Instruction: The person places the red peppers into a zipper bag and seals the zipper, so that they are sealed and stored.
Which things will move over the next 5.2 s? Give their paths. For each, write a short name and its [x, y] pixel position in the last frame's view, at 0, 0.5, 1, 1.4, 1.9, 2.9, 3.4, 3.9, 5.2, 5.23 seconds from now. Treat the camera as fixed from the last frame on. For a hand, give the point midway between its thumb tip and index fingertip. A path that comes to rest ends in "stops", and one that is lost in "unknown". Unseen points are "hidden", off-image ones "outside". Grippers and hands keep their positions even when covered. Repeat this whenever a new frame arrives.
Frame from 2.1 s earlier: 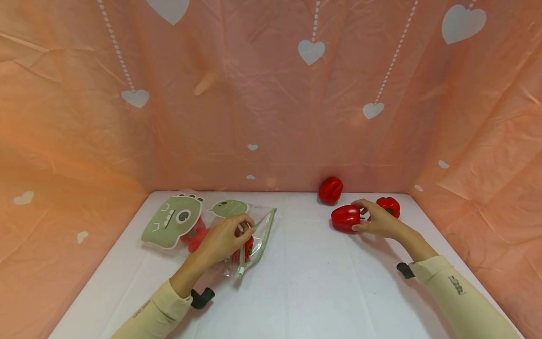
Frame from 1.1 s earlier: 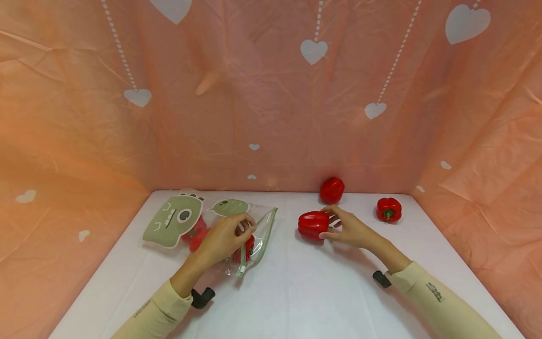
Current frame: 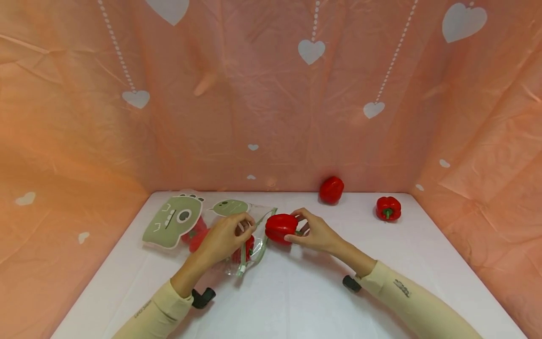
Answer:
red bell pepper: [281, 228] [273, 228] [268, 227] [265, 225] [262, 223] [256, 220] [247, 219] stops
right hand: [286, 228] [276, 228] [272, 227] [270, 225] [266, 225] [262, 223] [261, 224] [266, 223] [331, 187] [331, 187]

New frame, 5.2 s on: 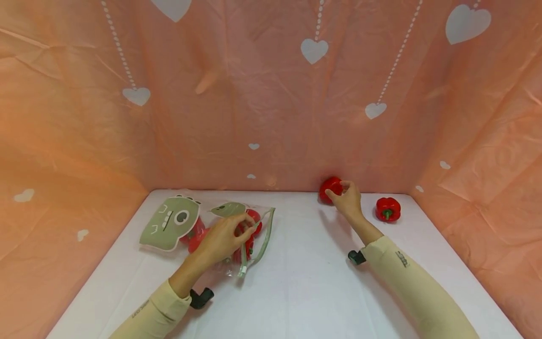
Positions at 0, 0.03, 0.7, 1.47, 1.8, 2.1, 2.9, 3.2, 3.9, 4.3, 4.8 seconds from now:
red bell pepper: [331, 189] [331, 189] [331, 190] [331, 195] [326, 195] [319, 195] [299, 218] [290, 227] [277, 229] [272, 229] [270, 229]
right hand: [331, 188] [332, 188] [334, 186] [331, 190] [327, 192] [323, 194] [304, 219] [295, 227] [281, 231] [278, 230] [276, 231]

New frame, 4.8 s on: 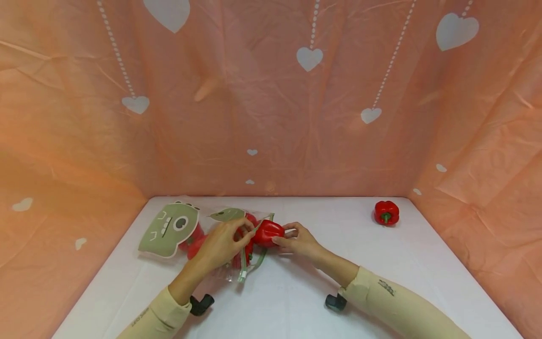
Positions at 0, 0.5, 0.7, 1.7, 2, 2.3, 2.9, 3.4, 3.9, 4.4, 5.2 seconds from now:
red bell pepper: [268, 234] [265, 231] [263, 230] [255, 227] stops
right hand: [275, 236] [271, 232] [270, 232] [261, 229] [259, 230] [258, 230] [257, 232] [266, 231] [286, 227] [311, 218] [351, 208]

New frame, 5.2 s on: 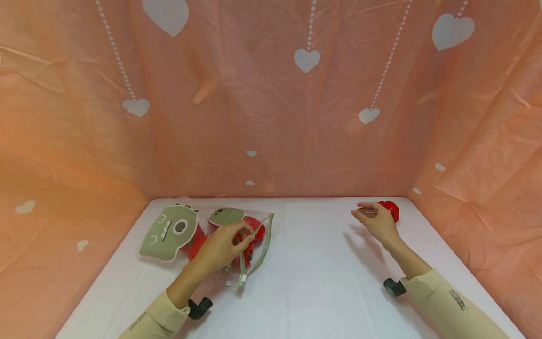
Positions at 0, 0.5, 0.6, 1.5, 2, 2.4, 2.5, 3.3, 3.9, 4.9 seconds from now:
red bell pepper: [388, 211] [388, 211] [388, 211] [387, 213] [386, 213] [384, 213] [381, 213] [350, 208] [327, 214] [293, 229]
right hand: [351, 208] [370, 204] [374, 203] [384, 206] [385, 209] [382, 209] [378, 209] [349, 204] [325, 211] [292, 228]

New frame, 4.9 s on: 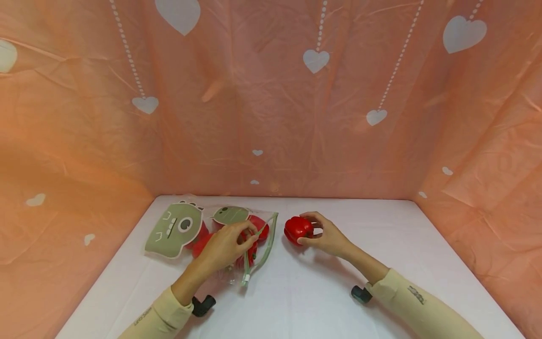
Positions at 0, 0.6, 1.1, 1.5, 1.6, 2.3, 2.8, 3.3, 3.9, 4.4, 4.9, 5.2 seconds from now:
red bell pepper: [298, 230] [286, 235] [278, 237] [275, 236] [274, 236] [271, 233] [265, 231] [261, 229] [255, 228] [250, 228] stops
right hand: [296, 228] [283, 234] [279, 235] [276, 233] [276, 233] [275, 230] [269, 230] [266, 229] [262, 230] [263, 236] [256, 261] [251, 272]

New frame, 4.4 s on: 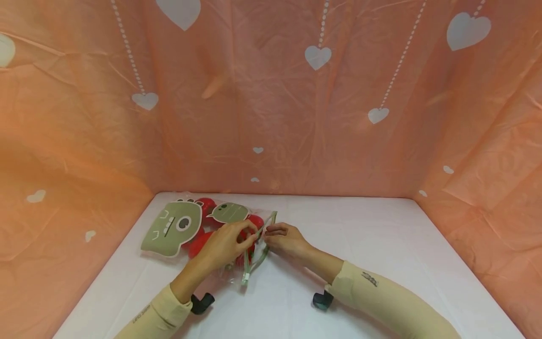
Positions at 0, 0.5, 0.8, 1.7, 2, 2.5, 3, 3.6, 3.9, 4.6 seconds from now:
left hand: [254, 238] [251, 238] [246, 246] [240, 269] [240, 272] [236, 281] stops
right hand: [263, 236] [256, 261] [251, 272] [245, 286] [243, 287] [242, 282] [242, 280] [241, 278] [240, 279] [243, 273]

